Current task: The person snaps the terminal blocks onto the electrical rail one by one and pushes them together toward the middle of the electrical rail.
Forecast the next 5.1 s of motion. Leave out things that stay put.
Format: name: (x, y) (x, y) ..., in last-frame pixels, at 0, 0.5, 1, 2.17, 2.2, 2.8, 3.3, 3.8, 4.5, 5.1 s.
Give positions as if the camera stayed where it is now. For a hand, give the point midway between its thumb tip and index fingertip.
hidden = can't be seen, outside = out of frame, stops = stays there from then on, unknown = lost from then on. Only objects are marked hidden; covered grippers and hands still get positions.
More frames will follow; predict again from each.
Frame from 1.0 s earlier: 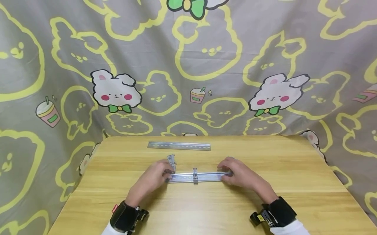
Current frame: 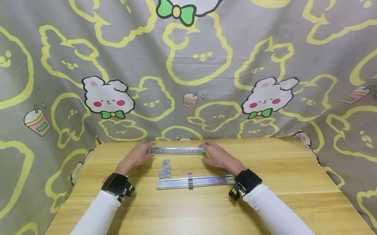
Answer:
slotted metal rail: (177, 150) (177, 150) (176, 152) (193, 177) (193, 178) (199, 200) (201, 205) stops
left hand: (154, 150) (155, 153) (155, 154) (164, 182) (165, 185) (170, 209) (173, 210) (170, 212) (167, 209) (165, 207)
right hand: (201, 154) (201, 153) (198, 155) (221, 174) (222, 175) (230, 200) (233, 206) (228, 203) (189, 168) (166, 166)

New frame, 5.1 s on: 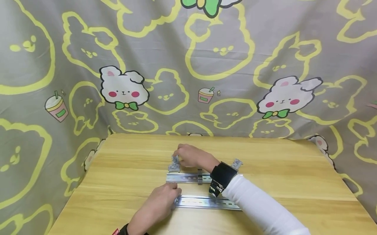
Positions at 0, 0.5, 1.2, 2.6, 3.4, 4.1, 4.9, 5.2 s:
gray terminal block: (176, 159) (175, 159) (175, 160) (248, 185) (253, 202) stops
right hand: (177, 161) (177, 161) (177, 161) (248, 186) (254, 205) (252, 206) stops

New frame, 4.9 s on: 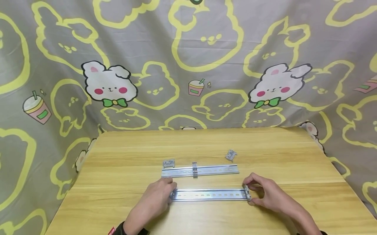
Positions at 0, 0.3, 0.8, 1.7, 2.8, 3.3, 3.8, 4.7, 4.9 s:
gray terminal block: (247, 193) (245, 194) (244, 194) (223, 193) (196, 195) stops
right hand: (247, 196) (246, 197) (244, 197) (222, 196) (196, 198) (193, 198) (191, 195) (169, 165) (167, 166)

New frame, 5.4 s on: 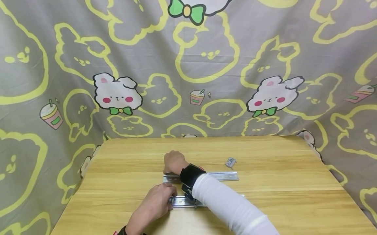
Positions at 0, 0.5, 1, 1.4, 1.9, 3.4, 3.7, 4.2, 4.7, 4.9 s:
gray terminal block: hidden hidden (180, 157) (193, 159) (212, 170) (248, 197) (247, 196) (246, 195) (235, 197) (231, 197)
right hand: (168, 171) (170, 168) (180, 161) (191, 161) (211, 172) (249, 200) (248, 199) (247, 199) (235, 200) (231, 200)

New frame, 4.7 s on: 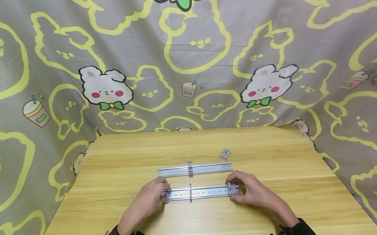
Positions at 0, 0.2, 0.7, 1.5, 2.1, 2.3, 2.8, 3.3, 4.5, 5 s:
gray terminal block: (229, 189) (225, 189) (215, 190) (200, 191) (195, 191) (194, 191) stops
gray terminal block: (226, 154) (226, 154) (226, 154) (226, 154) (226, 154) (226, 154) (226, 154) (226, 154) (229, 154) (238, 171)
right hand: (229, 192) (225, 192) (216, 193) (200, 193) (195, 194) (194, 194) (192, 194) (205, 175) (228, 155) (237, 172)

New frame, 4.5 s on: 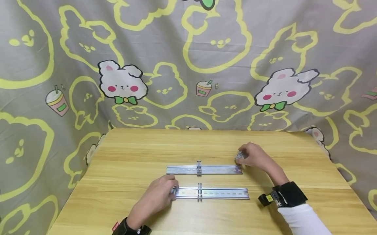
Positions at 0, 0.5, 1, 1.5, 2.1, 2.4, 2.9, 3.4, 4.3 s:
gray terminal block: (240, 157) (249, 174) (254, 182) (254, 189) (252, 190) (252, 191) (252, 191) (252, 192) (245, 192)
right hand: (239, 158) (248, 175) (253, 184) (255, 192) (252, 194) (252, 194) (253, 195) (253, 197) (245, 196)

